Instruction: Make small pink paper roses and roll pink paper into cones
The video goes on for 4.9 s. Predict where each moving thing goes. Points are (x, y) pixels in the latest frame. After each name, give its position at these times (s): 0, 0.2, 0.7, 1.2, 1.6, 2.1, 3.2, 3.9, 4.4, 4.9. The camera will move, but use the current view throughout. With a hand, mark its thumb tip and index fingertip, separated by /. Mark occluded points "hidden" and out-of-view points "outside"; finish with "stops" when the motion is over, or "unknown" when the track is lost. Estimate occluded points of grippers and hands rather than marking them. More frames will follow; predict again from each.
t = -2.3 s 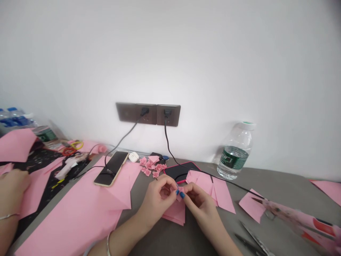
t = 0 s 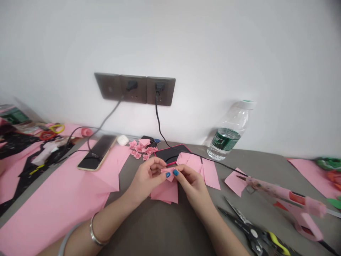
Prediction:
left hand: (173, 173)/(166, 168) (173, 176)/(169, 168) (167, 171)/(166, 171) (170, 176)/(172, 176) (170, 172)/(170, 169) (170, 168)/(171, 170) (168, 167)/(170, 169) (170, 171)/(169, 168) (174, 173)/(169, 170) (175, 173)/(170, 171)
right hand: (173, 170)/(172, 176) (174, 170)/(174, 176) (174, 171)/(172, 170) (178, 169)/(174, 167) (174, 170)/(174, 162) (175, 172)/(169, 170) (176, 174)/(171, 178) (177, 170)/(174, 171) (173, 171)/(174, 176) (174, 170)/(174, 177)

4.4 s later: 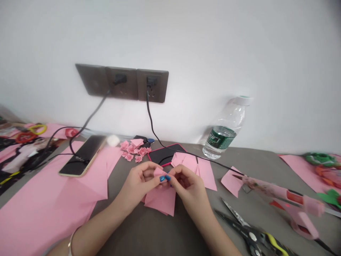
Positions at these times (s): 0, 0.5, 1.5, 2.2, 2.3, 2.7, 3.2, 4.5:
small folded pink paper piece: (161, 176) (160, 173) (164, 174) (165, 170) (164, 169) (166, 175) (166, 178) (166, 179)
left hand: (168, 176)/(163, 172) (169, 176)/(163, 173) (171, 178)/(173, 173) (165, 172)/(171, 165) (164, 171)/(171, 164) (169, 176)/(174, 170) (172, 179)/(177, 180) (166, 173)/(169, 178)
right hand: (167, 173)/(168, 179) (167, 172)/(168, 180) (170, 173)/(163, 174) (166, 178)/(162, 181) (170, 176)/(167, 178) (173, 170)/(172, 174) (171, 170)/(170, 176) (171, 171)/(171, 179)

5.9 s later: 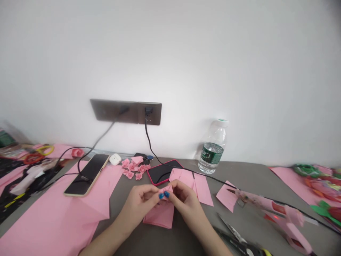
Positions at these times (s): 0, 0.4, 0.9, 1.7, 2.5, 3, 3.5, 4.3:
small folded pink paper piece: (166, 192) (165, 194) (161, 194) (163, 198) (163, 199) (162, 196) stops
left hand: (165, 194)/(165, 198) (168, 193)/(168, 197) (168, 194)/(167, 200) (168, 194)/(170, 200) (169, 196)/(170, 204) (166, 191)/(168, 196) (169, 193)/(161, 196) (167, 195)/(162, 198)
right hand: (164, 190)/(167, 194) (168, 187)/(167, 195) (168, 191)/(164, 195) (169, 195)/(168, 197) (170, 195)/(167, 200) (170, 194)/(164, 197) (166, 190)/(167, 196) (165, 190)/(167, 198)

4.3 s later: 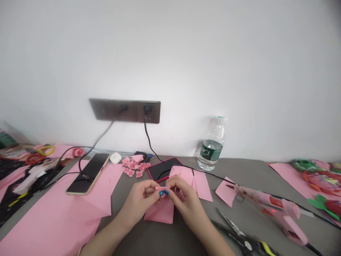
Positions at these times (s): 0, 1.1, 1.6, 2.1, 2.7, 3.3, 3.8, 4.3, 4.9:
small folded pink paper piece: (163, 191) (166, 186) (161, 184) (161, 183) (161, 185) (162, 185) (164, 185) (164, 185) (165, 190)
left hand: (167, 191)/(163, 194) (168, 190)/(169, 188) (165, 189)/(159, 186) (163, 187)/(160, 186) (164, 188)/(162, 188) (159, 187)/(160, 188) (159, 190)/(160, 192) (163, 189)/(163, 180) (164, 188)/(163, 190)
right hand: (165, 187)/(167, 195) (171, 182)/(170, 181) (165, 188)/(162, 177) (165, 190)/(162, 187) (165, 190)/(163, 186) (167, 186)/(167, 189) (167, 187)/(164, 181) (168, 186)/(169, 187) (167, 187)/(169, 187)

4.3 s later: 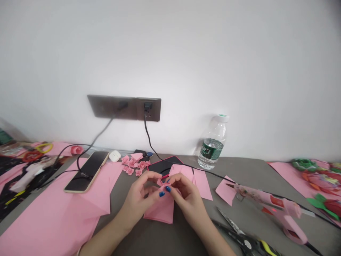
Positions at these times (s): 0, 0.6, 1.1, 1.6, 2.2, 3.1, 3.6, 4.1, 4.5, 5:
small folded pink paper piece: (164, 184) (165, 189) (164, 188) (164, 186) (164, 188) (161, 189) (162, 193) (160, 187) stops
left hand: (163, 188)/(163, 179) (164, 187)/(163, 189) (166, 189)/(162, 189) (166, 187)/(167, 188) (167, 187)/(168, 188) (164, 184)/(163, 193) (164, 186)/(167, 191) (164, 187)/(156, 182) (163, 186)/(160, 179) (161, 185)/(158, 186)
right hand: (168, 185)/(169, 186) (166, 186)/(169, 186) (168, 184)/(168, 187) (169, 184)/(165, 181) (171, 184)/(169, 191) (166, 191)/(162, 196) (164, 187)/(168, 192) stops

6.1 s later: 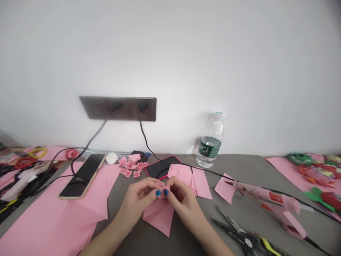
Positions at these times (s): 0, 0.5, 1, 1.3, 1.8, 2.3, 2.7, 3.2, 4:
small folded pink paper piece: (162, 192) (161, 191) (158, 193) (159, 196) (160, 195) (160, 191) (163, 195) (163, 200) (159, 191)
left hand: (161, 190)/(163, 194) (163, 189)/(157, 183) (165, 192)/(154, 189) (166, 199)/(156, 192) (168, 197)/(160, 194) (164, 190)/(160, 193) (164, 194)/(161, 197) (166, 200)/(162, 198) (161, 188)/(158, 191)
right hand: (164, 187)/(166, 194) (163, 188)/(166, 194) (164, 188)/(166, 197) (162, 191)/(165, 198) (163, 189)/(165, 196) (165, 186)/(166, 194) (166, 187)/(168, 197) (162, 194)/(166, 200) (162, 189)/(161, 190)

